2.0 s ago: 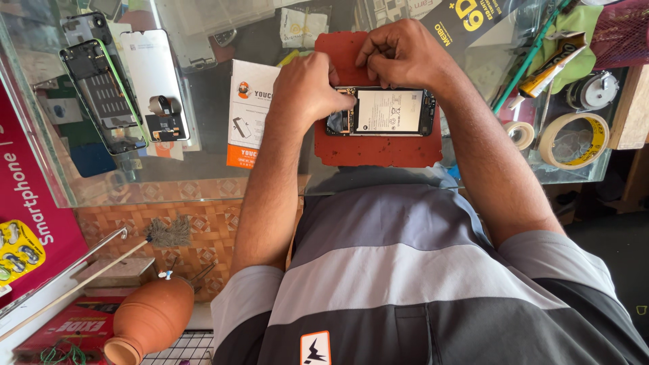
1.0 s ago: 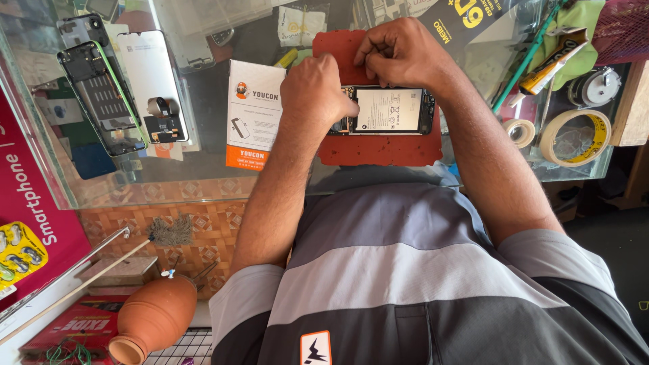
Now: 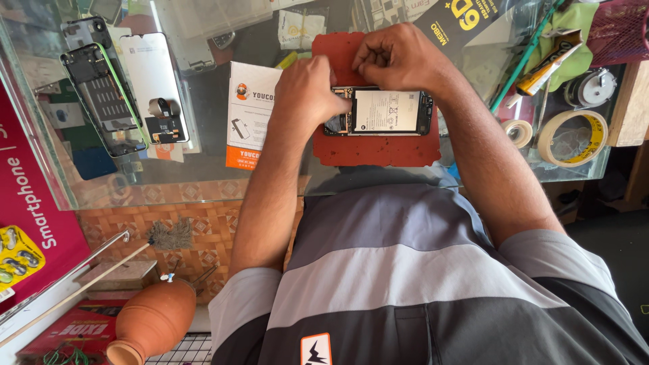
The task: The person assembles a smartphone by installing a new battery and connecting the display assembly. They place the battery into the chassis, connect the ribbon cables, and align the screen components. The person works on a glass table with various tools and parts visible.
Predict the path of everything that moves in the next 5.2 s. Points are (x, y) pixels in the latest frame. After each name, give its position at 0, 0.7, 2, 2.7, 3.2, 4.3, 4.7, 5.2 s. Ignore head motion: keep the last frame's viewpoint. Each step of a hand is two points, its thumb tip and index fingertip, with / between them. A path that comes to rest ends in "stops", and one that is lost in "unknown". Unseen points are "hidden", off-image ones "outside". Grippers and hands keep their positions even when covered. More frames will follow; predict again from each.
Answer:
open smartphone chassis with battery: (378, 112) (375, 113) (379, 111) (363, 102) (356, 113) (370, 130) stops
left hand: (345, 105)/(326, 82) (316, 118)/(320, 104) (342, 144)/(350, 110) (336, 130)/(303, 42) (356, 92)/(345, 79) (378, 107)/(346, 90) (378, 107)/(348, 94) (377, 106)/(345, 89)
right hand: (355, 66)/(346, 63) (352, 111)/(356, 75) (394, 113)/(395, 81) (395, 126)/(386, 99) (397, 144)/(395, 135) (404, 129)/(403, 132) stops

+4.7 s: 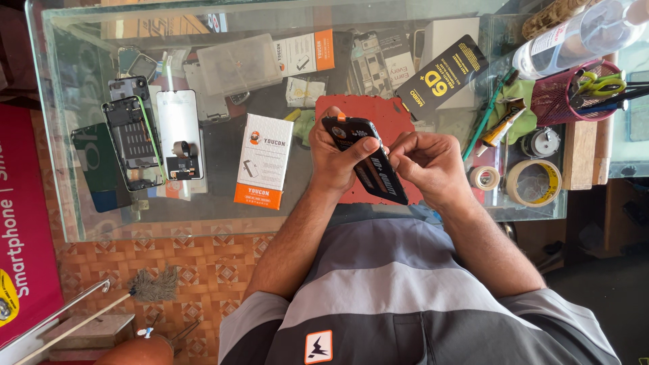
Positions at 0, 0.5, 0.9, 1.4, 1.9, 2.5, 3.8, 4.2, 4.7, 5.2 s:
open smartphone chassis with battery: (366, 159) (366, 159) (368, 159) (369, 158) (368, 157) (364, 157) (379, 130) (392, 109) (408, 99) (381, 124)
left hand: (374, 139)/(349, 130) (373, 139)/(347, 127) (376, 138)/(349, 125) (377, 137)/(352, 126) (375, 138)/(351, 124) (374, 136)/(354, 127) (293, 110)/(346, 86) (375, 185)/(363, 119) (374, 164)/(366, 126) (287, 150)/(305, 102)
right hand: (395, 161)/(394, 162) (393, 159)/(393, 162) (394, 160)/(394, 161) (397, 157)/(396, 160) (397, 157)/(398, 160) (395, 157)/(395, 159) (395, 150)/(388, 137) (405, 134)/(395, 123) (409, 134)/(400, 120) (408, 137)/(404, 120)

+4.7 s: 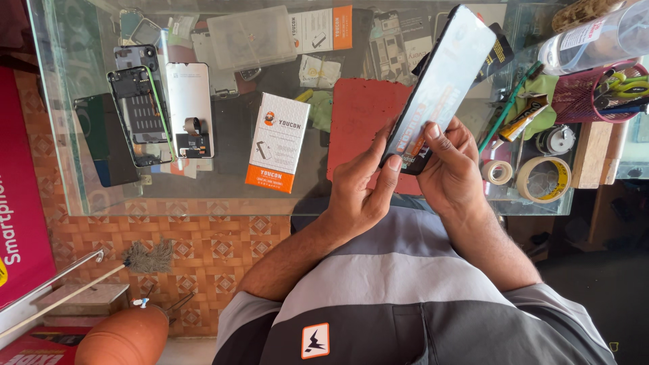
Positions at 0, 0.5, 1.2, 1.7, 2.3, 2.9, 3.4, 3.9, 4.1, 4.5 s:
open smartphone chassis with battery: (438, 91) (400, 115) (386, 138) (380, 140) stops
silver-backed display panel with ribbon cable: (190, 111) (190, 111) (190, 111) (190, 111) (222, 91) (345, 29) stops
green-edged phone frame: (141, 117) (141, 117) (141, 117) (141, 117) (141, 117) (141, 117) (140, 115) (149, 119) (153, 119) (178, 109)
gray phone back cover: (142, 90) (142, 90) (142, 90) (142, 90) (142, 90) (142, 90) (142, 90) (145, 94) (151, 94) (179, 85)
left hand: (396, 158)/(391, 117) (306, 137)/(325, 86) (379, 165)/(376, 135) (373, 161)/(358, 116) (278, 104)/(248, 85) (360, 68)/(359, 49) (175, 116)/(88, 99) (173, 113)/(113, 98) (182, 111)/(123, 97) (204, 114)/(149, 85)
right hand: (434, 128)/(425, 113) (427, 131)/(426, 113) (402, 163)/(395, 137) stops

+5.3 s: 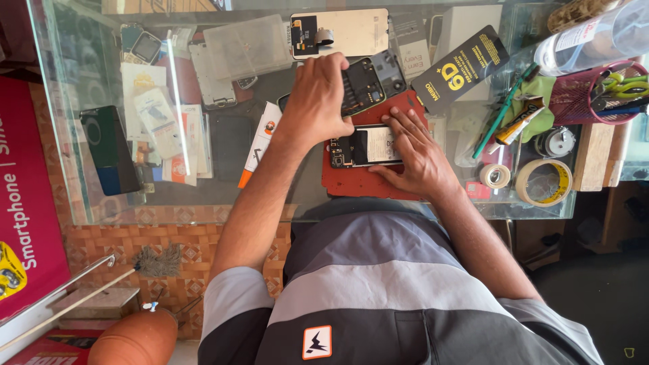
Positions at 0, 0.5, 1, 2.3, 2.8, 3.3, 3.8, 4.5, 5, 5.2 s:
green-edged phone frame: (335, 95) (361, 92) (360, 86) (380, 126) (401, 85) (402, 82) (404, 79) (402, 74) (403, 81) (399, 82)
gray phone back cover: (360, 84) (384, 89) stops
left hand: (347, 120)/(343, 66) (368, 119)/(378, 67) (366, 112)/(364, 55) (328, 117)/(352, 99) (373, 93)/(371, 86) (373, 86)/(374, 86) (356, 90)/(361, 86) (368, 98)/(369, 103) (362, 112)/(371, 107) (376, 129)/(382, 120)
right hand: (371, 169)/(392, 137) (374, 175)/(390, 138) (376, 176)/(396, 143) (426, 145)/(420, 136) (423, 124)/(433, 114) (422, 120)/(432, 113) (429, 115)/(440, 110) (429, 113)/(440, 105) (450, 116)/(439, 108) (449, 118)/(437, 111)

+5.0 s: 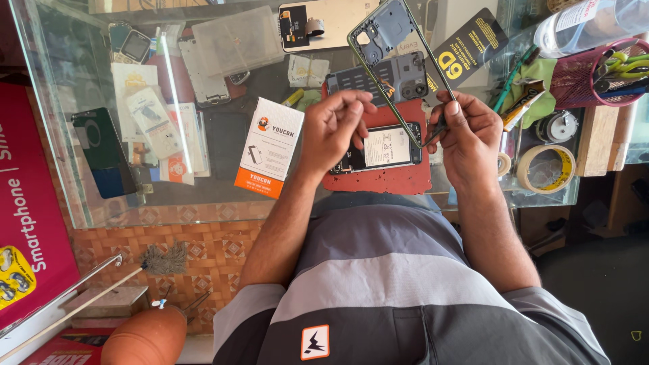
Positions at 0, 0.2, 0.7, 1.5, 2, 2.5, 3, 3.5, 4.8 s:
green-edged phone frame: (402, 71) (398, 71) (398, 70) (416, 60) (409, 53) (395, 128) (376, 183) stops
left hand: (360, 105)/(370, 98) (376, 121)/(381, 112) (360, 96)/(366, 90) (347, 88)/(345, 84) (381, 114)/(389, 99) (339, 134)/(307, 95) (331, 198)/(337, 189) stops
right hand: (452, 105)/(441, 97) (451, 107)/(438, 100) (447, 111)/(442, 103) (459, 101)/(455, 95) (461, 102)/(443, 92) (446, 147)/(446, 140) (389, 185)/(389, 171) (359, 177)/(358, 169) (370, 170)/(351, 159)

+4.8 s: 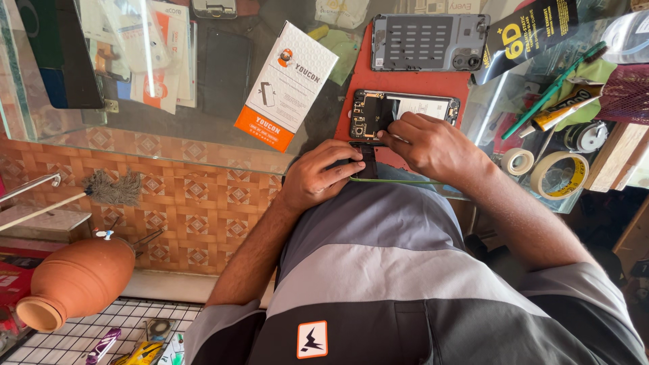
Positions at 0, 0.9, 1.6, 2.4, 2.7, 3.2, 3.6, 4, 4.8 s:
green-edged phone frame: (404, 164) (404, 164) (406, 164) (408, 164) (407, 162) (410, 163) (409, 162) (408, 162) (415, 127)
left hand: (354, 174)/(364, 165) (353, 174)/(364, 165) (352, 173)/(365, 164) (353, 172)/(369, 162) (353, 172)/(368, 162) (352, 170)/(367, 160) (353, 172)/(369, 161) (353, 172)/(370, 159) (369, 140)/(365, 109)
right hand: (401, 150)/(383, 133) (391, 154)/(395, 144) (394, 145)/(393, 137) (396, 148)/(388, 138) (388, 151)/(385, 139) (398, 151)/(394, 141) (395, 146)/(396, 142) (389, 148)/(392, 143) (459, 144)/(470, 108)

